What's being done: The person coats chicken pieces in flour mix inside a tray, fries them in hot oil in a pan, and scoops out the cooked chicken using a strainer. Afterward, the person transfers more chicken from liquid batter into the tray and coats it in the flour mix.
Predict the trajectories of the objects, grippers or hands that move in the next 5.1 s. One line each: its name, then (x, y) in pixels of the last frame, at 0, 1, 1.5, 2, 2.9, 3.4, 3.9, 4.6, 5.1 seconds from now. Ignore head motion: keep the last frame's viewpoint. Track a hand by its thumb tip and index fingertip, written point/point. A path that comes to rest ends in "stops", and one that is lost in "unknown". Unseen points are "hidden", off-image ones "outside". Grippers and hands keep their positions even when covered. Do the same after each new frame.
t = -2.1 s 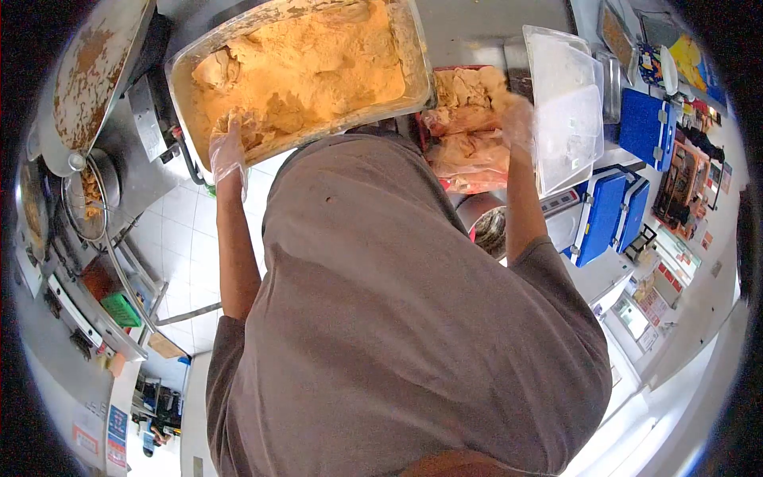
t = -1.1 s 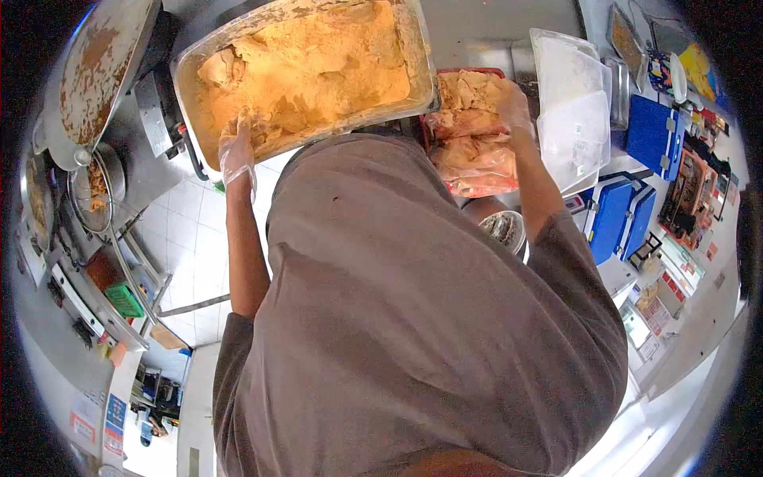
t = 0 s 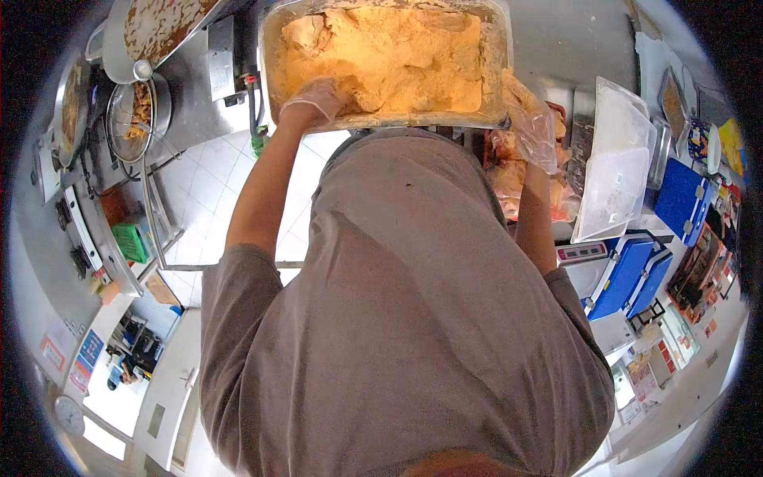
flour-coated chicken piece: hidden (363, 87) (424, 55) (535, 93) (542, 116) stops
left hand: (335, 99)/(339, 91) (345, 95)/(347, 92) (406, 65)/(405, 58) (354, 76)/(354, 65) (331, 88)/(330, 75) (323, 90)/(322, 80) (335, 83)/(332, 72) (380, 72)/(398, 59) (350, 79)/(362, 69)
right hand: (511, 100)/(507, 86) (510, 100)/(508, 84) (442, 64)/(446, 53) (543, 86)/(538, 78) (544, 117)/(551, 109) (552, 138)/(561, 122) (540, 136)/(548, 123) (498, 92)/(498, 83) (412, 96)/(414, 85)

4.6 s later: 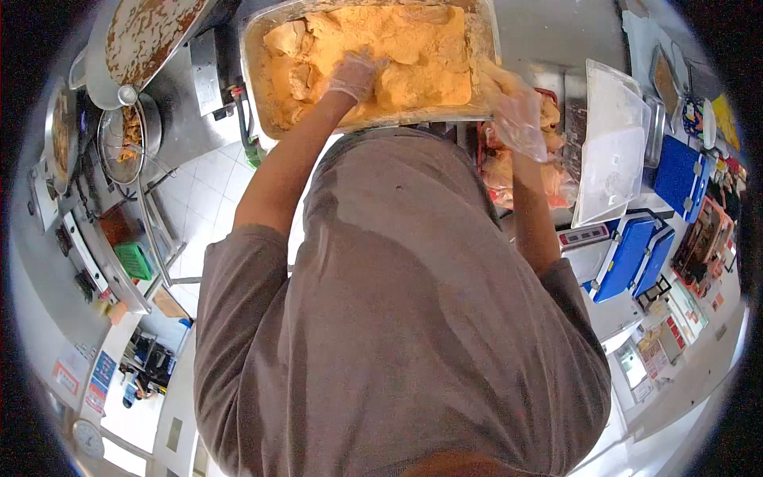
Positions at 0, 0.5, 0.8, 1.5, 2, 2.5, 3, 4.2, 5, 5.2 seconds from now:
flour-coated chicken piece: hidden hidden hidden hidden hidden hidden hidden (338, 54) (546, 100) (535, 111)
left hand: (367, 72)/(383, 57) (337, 81)/(348, 70) (351, 89)/(350, 88) (337, 84)/(329, 79) (338, 83)/(328, 71) (349, 82)/(343, 70) (303, 82)/(289, 72) (311, 57)/(307, 59) (312, 86)/(304, 69) (315, 87)/(306, 73)
right hand: (487, 85)/(486, 75) (401, 94)/(401, 82) (395, 90)/(395, 79) (439, 71)/(439, 62) (413, 37)/(429, 26) (390, 43)/(392, 35) (354, 56)/(358, 46) (345, 47)/(348, 48) (538, 102)/(540, 92) (531, 119)/(535, 106)

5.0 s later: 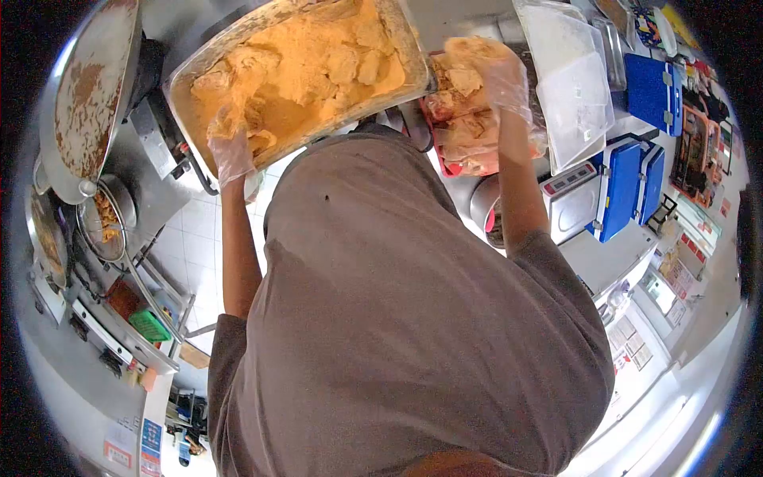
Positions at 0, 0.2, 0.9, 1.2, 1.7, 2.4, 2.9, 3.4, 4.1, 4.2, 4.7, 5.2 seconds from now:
flour-coated chicken piece: (477, 54) (473, 69) stops
left hand: (243, 122)/(231, 109) (246, 123)/(234, 112) (251, 116)/(239, 106) (249, 118)/(238, 110) (256, 121)/(249, 121) (242, 114)/(249, 110) (235, 143)/(236, 133) (262, 139)/(258, 134) (287, 114)/(291, 101) (279, 117)/(281, 104) (244, 106)/(236, 119) (258, 118)/(246, 106)
right hand: (465, 59)/(465, 49) (468, 79)/(470, 64) (446, 93)/(451, 79) (461, 97)/(461, 85) (340, 87)/(325, 74) (302, 78)/(305, 63) (284, 86)/(275, 71) (271, 111)/(263, 97) (308, 108)/(313, 96) (306, 100)/(303, 84) (333, 72)/(348, 56) (325, 91)/(329, 78)

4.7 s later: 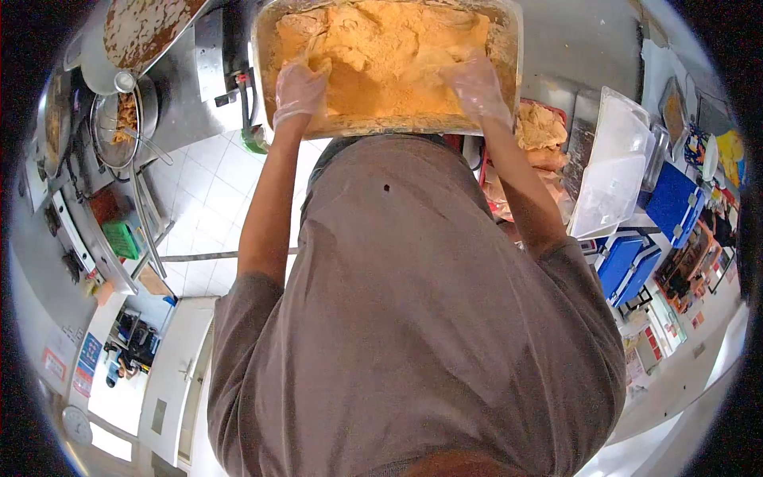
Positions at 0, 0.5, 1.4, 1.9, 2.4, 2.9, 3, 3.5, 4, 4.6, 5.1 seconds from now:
small flour-coated chicken piece: hidden hidden (298, 62) (288, 64) (301, 92) (262, 82) (260, 86) (267, 94) stops
flour-coated chicken piece: (302, 25) (302, 25) (302, 25) (302, 25) (302, 25) (302, 25) (302, 25) (302, 25) (302, 25) (302, 25) (316, 39)
flour-coated chicken piece: hidden hidden (408, 99) (357, 95) (355, 90) (374, 51) hidden hidden hidden hidden hidden
left hand: (329, 66)/(312, 74) (333, 82)/(323, 64) (309, 71)/(300, 53) (300, 71)/(292, 53) (313, 107)/(315, 97) (276, 78)/(271, 66) (276, 81)/(269, 69) (280, 89)/(273, 77) stops
right hand: (439, 81)/(455, 72) (416, 91)/(424, 80) (417, 113)/(416, 104) (365, 102)/(366, 98) (364, 94)/(367, 90) (362, 62)/(361, 47) (385, 54)/(387, 38) (401, 64)/(392, 45) (362, 41)/(367, 33) (334, 54)/(351, 51) (323, 46)/(324, 36)

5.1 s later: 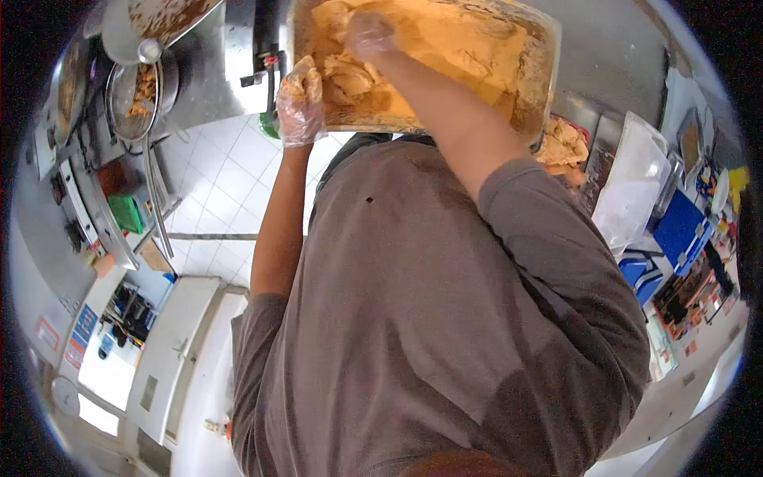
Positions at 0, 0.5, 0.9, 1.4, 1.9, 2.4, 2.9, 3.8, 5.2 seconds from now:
small flour-coated chicken piece: (303, 80) (305, 81) (305, 80) (305, 78) (307, 79) (316, 78) (314, 78) (292, 84) (348, 36)
flour-coated chicken piece: (352, 30) (339, 54) (339, 54) (339, 54) hidden hidden hidden hidden hidden
flour-coated chicken piece: (491, 26) (491, 26) (491, 26) (491, 26) (491, 26) (496, 35) (361, 42) hidden hidden
left hand: (315, 75)/(310, 65) (318, 76)/(314, 63) (319, 76)/(313, 62) (317, 77)/(311, 64) (320, 76)/(314, 63) (330, 73)/(326, 61) (327, 74)/(324, 63) (302, 82)/(302, 70) (364, 42)/(340, 25)
right hand: (357, 38)/(360, 28) (377, 50)/(379, 44) (433, 76)/(437, 69) (473, 96)/(483, 91) (496, 78)/(493, 66) (482, 36)/(493, 36) (374, 40)/(376, 30) (390, 59)/(389, 51) (470, 39)/(484, 30)

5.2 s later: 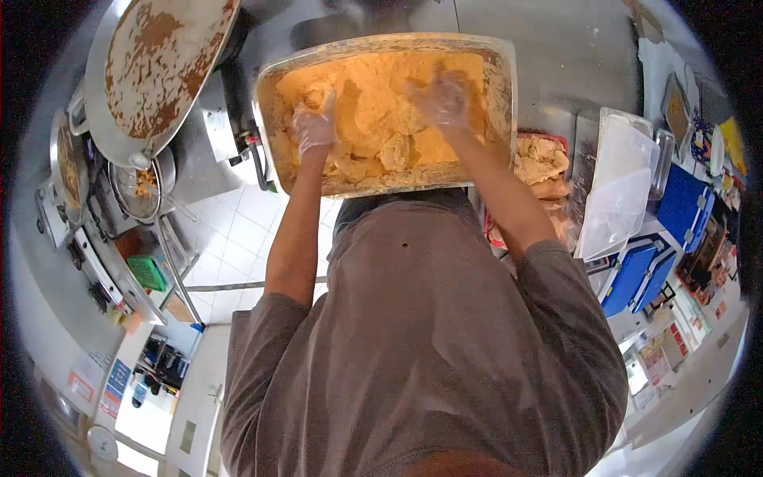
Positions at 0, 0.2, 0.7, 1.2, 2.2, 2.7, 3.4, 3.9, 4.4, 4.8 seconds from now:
left hand: (330, 105)/(305, 93) (353, 108)/(338, 84) (327, 130)/(330, 104) (363, 117)/(376, 93) (327, 124)/(313, 108) (372, 138)/(379, 111) (379, 135)/(380, 110) (331, 78)/(317, 77) (333, 103)/(331, 80) (357, 125)/(366, 98)
right hand: (424, 82)/(437, 68) (365, 96)/(387, 84) (435, 111)/(440, 93) (386, 125)/(393, 113) (392, 135)/(393, 112) (418, 123)/(414, 119) (401, 125)/(403, 114) (397, 82)/(409, 66) (402, 105)/(395, 92) (392, 114)/(386, 97)

